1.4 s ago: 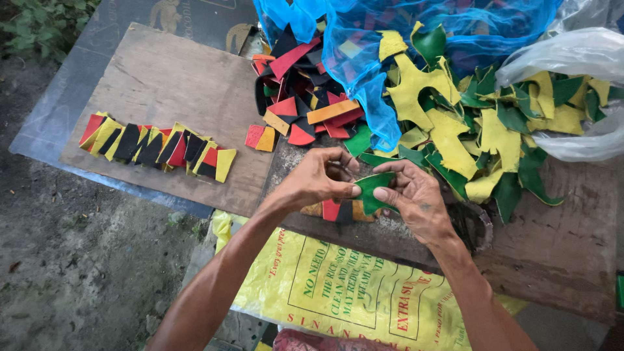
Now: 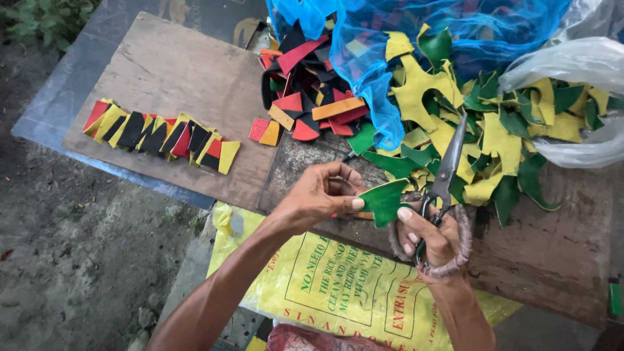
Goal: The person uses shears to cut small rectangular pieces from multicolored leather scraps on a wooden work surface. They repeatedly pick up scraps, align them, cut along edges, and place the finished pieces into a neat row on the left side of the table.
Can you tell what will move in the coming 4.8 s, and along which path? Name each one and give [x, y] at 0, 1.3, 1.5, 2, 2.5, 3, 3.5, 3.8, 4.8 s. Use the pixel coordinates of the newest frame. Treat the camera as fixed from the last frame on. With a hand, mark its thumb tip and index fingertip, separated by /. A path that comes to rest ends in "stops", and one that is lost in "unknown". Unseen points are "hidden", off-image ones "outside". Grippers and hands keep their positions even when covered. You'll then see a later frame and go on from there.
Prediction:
metal shears with wrapped handles: [441, 190] [367, 240] [366, 240] [370, 230] [370, 228] [372, 230] [378, 231] [379, 231] [381, 235]
large green leather scrap: [384, 200] [376, 153] [378, 149] [388, 167] [390, 169] [390, 172] [392, 173] [391, 171] [396, 178]
left hand: [361, 203]/[360, 183] [355, 156]/[353, 153] [358, 151]/[355, 146] [366, 172]/[364, 164] [369, 172]/[368, 166] [361, 176]/[362, 169] [367, 170]/[363, 151] [365, 173]/[369, 160] [374, 176]/[367, 169]
right hand: [403, 214]/[402, 209] [348, 274]/[347, 272] [344, 266]/[349, 266] [349, 247]/[351, 247] [347, 245]/[354, 250] [357, 246]/[358, 256] [364, 246]/[365, 257] [365, 247]/[365, 256] [374, 253]/[376, 265]

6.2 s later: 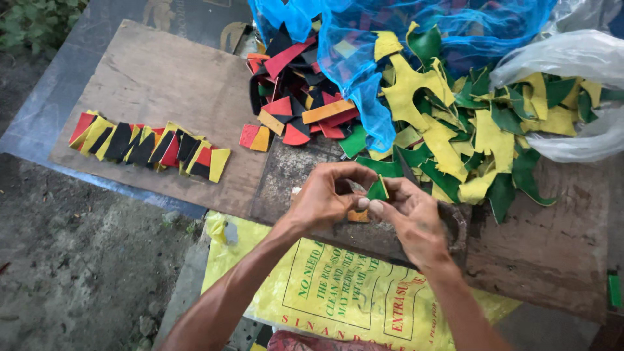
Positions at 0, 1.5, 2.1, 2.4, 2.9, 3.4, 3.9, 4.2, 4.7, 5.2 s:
metal shears with wrapped handles: [444, 210] [444, 210] [444, 210] [444, 210] [444, 210] [444, 210] [444, 210] [444, 210] [444, 210] [442, 223]
small green leather piece with yellow back: [377, 190] [359, 191] [352, 186] [347, 181] [346, 188] [344, 189] [345, 189] [348, 189] [339, 171] [339, 181]
left hand: [363, 201]/[374, 182] [340, 195]/[350, 175] [336, 195]/[349, 176] [336, 178]/[339, 168] [336, 184]/[339, 171] [327, 183]/[332, 172] [327, 183]/[330, 172] [334, 193]/[331, 181] [335, 170]/[339, 159] [334, 184]/[335, 170]
right hand: [379, 202]/[381, 187] [359, 193]/[361, 188] [364, 189]/[361, 181] [363, 188]/[364, 175] [349, 223]/[341, 208] [350, 224]/[344, 208] [353, 224]/[341, 198] [352, 223]/[342, 197] [409, 220]/[411, 206] [441, 259]/[437, 233]

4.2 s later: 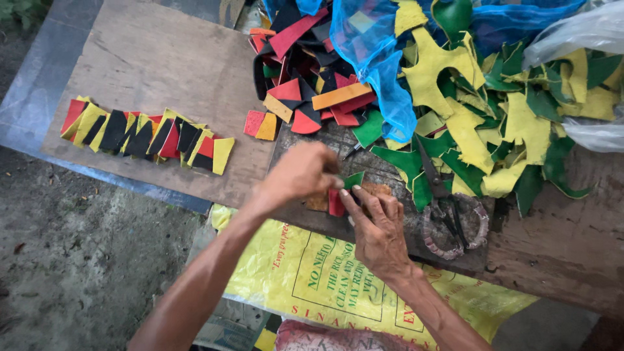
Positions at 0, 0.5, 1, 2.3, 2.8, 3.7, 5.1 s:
metal shears with wrapped handles: [439, 192] [439, 192] [455, 219] [381, 261] [386, 256] [435, 193] [435, 193]
small green leather piece with yellow back: [352, 180] [341, 162] [342, 173] [375, 197] [378, 200] [344, 195] [352, 196]
left hand: [337, 185]/[333, 171] [337, 161]/[342, 148] [336, 177]/[337, 161] [373, 209]/[371, 174] [376, 208]/[379, 179] [319, 201]/[328, 201] [341, 194]/[350, 172]
right hand: [356, 217]/[345, 191] [418, 214]/[420, 198] [451, 252]/[447, 222] [360, 277]/[366, 251] [370, 269]/[371, 287] [372, 213]/[372, 199] [356, 211]/[361, 183]

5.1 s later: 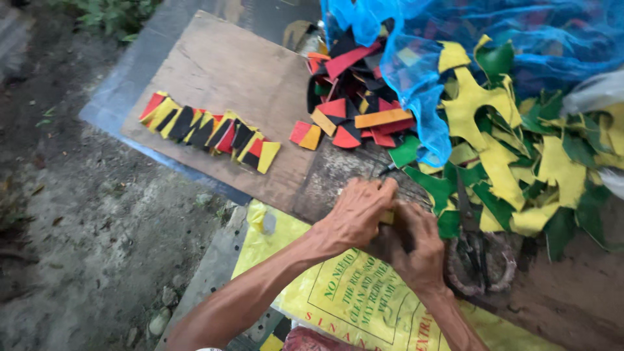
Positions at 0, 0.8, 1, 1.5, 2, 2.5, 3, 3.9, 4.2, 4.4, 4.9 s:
small green leather piece with yellow back: [387, 216] [267, 151] [268, 149] [268, 153] stops
red and orange leather pair: [305, 136] [305, 136] [305, 136] [307, 137] [374, 214] [376, 213] [378, 213] [379, 214] [377, 216] [379, 217] [373, 216]
left hand: [376, 213]/[388, 193] [262, 160]/[252, 144] [260, 156]/[248, 139] [296, 133]/[304, 118] [350, 228]/[367, 188] [366, 225]/[370, 189] [352, 211]/[358, 181] [362, 218]/[359, 184] [364, 220]/[361, 176] [365, 220]/[363, 183] [375, 224]/[370, 201]
right hand: [391, 230]/[399, 204] [392, 224]/[396, 204] [394, 223]/[398, 204] [392, 225]/[399, 205] [405, 223]/[404, 203] [396, 228]/[396, 207] [389, 233]/[390, 213] [389, 236]/[390, 216] [387, 223]/[396, 206] [385, 221]/[391, 208] [449, 255]/[461, 243]

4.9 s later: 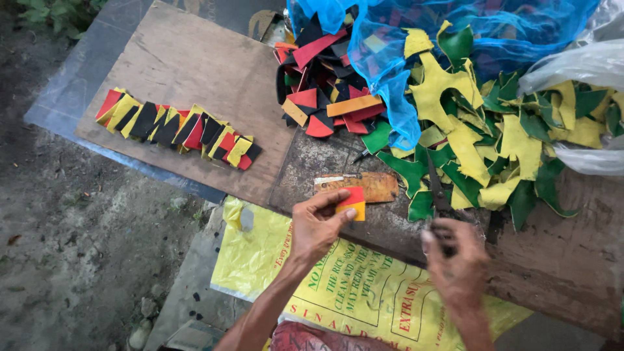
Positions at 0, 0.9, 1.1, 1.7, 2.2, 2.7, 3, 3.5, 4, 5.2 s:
metal shears with wrapped handles: [441, 205] [413, 264] [387, 272] [376, 263] [375, 260] [375, 261] [375, 261] [375, 261] [376, 259] [380, 256]
red and orange leather pair: [351, 204] [351, 195] [351, 195] [358, 201] [359, 203] [358, 202] [359, 203] [358, 203] [358, 203] [365, 217]
left hand: [354, 211]/[347, 190] [356, 201]/[351, 182] [358, 201]/[354, 182] [365, 207]/[358, 188] [366, 209]/[358, 189] [365, 208]/[357, 188] [366, 208]/[358, 188] [364, 208]/[358, 189] [364, 209]/[358, 190] [370, 225]/[370, 200]
right hand: [426, 235]/[436, 222] [389, 295]/[397, 291] [360, 300]/[371, 297] [361, 281]/[362, 274] [353, 279]/[360, 275] [356, 278]/[361, 281] [355, 275]/[363, 285] [367, 282]/[367, 282] [369, 281]/[371, 283] [365, 272]/[366, 278]

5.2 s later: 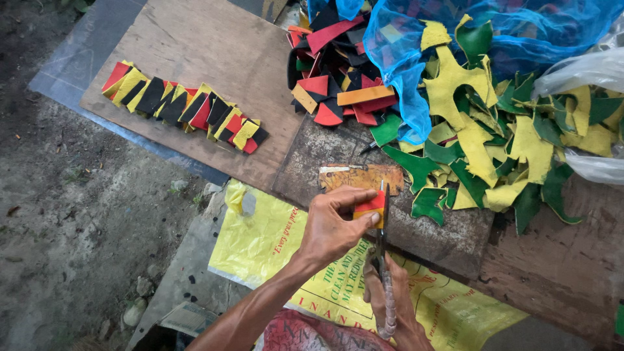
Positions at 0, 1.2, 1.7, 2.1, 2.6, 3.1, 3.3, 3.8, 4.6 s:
metal shears with wrapped handles: [381, 249] [381, 248] [401, 244] [456, 212] [452, 208] stops
red and orange leather pair: [370, 209] [370, 209] [385, 203] [330, 180] [348, 180] [357, 190] stops
left hand: [375, 216]/[376, 192] [378, 217]/[378, 194] [392, 211]/[393, 189] [325, 174]/[317, 160] [339, 175]/[338, 165] [350, 183]/[351, 175] [342, 176]/[349, 159] [339, 207]/[347, 160] [341, 214]/[343, 195]
right hand: [366, 264]/[365, 270] [373, 267]/[371, 274] [377, 260]/[374, 258] [446, 240]/[479, 223] [373, 202]/[375, 175] [370, 209]/[372, 188] [365, 208]/[366, 192] [360, 210]/[367, 189] [362, 214]/[364, 194]

